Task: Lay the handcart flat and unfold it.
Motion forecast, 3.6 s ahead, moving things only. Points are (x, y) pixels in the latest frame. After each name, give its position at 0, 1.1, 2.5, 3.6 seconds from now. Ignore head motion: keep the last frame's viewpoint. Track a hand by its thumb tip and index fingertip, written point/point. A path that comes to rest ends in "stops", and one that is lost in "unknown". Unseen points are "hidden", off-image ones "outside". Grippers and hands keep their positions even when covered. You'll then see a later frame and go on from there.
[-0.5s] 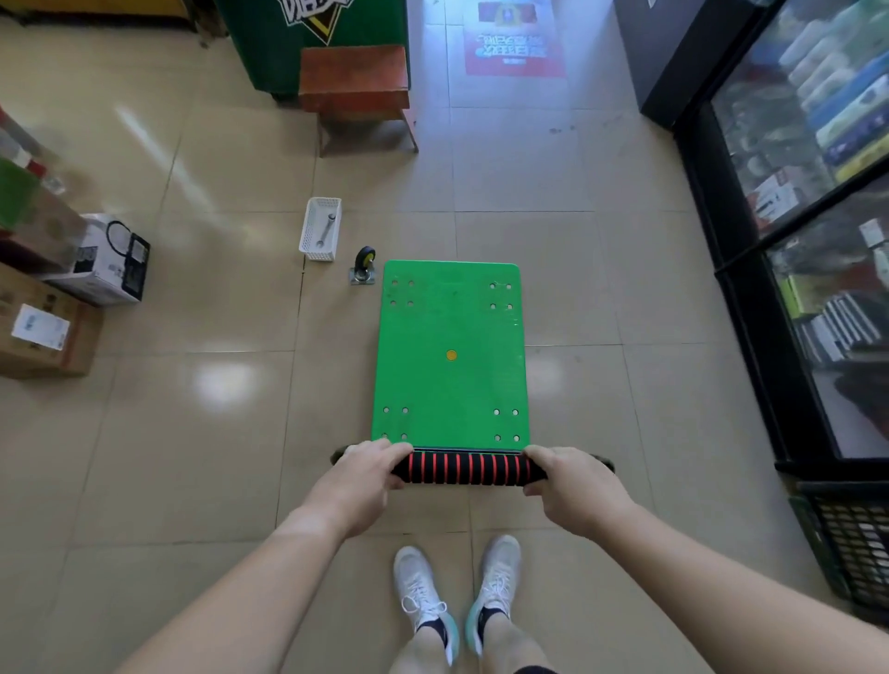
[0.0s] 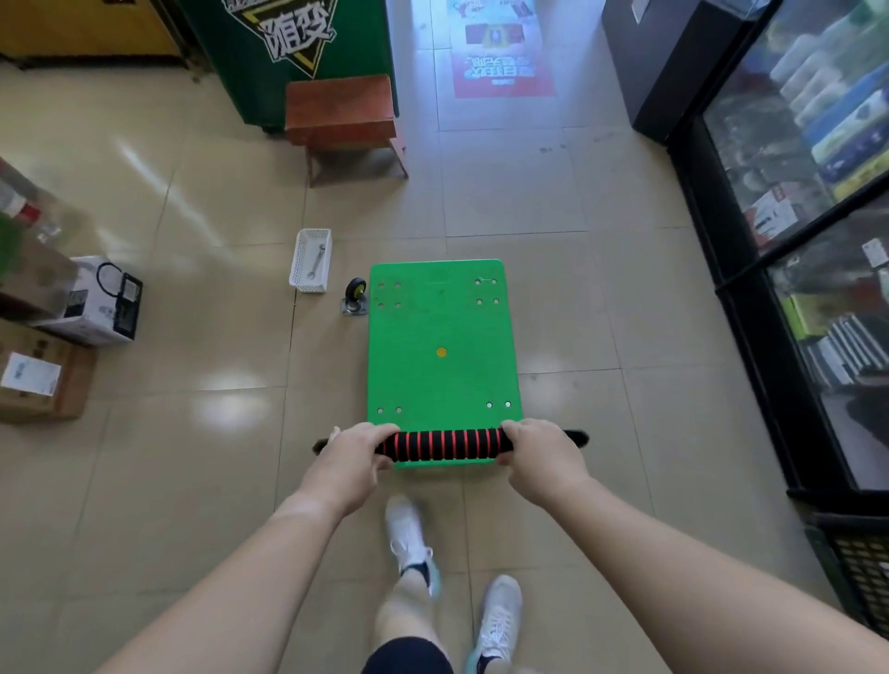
green handcart with red-and-black handle: (443, 364) (406, 209) (409, 210) (409, 218)
left hand: (382, 456)/(399, 434) (383, 273)/(389, 262) (381, 276)/(389, 266) (369, 281)/(385, 275)
right hand: (500, 448)/(505, 443) (478, 274)/(481, 269) stops

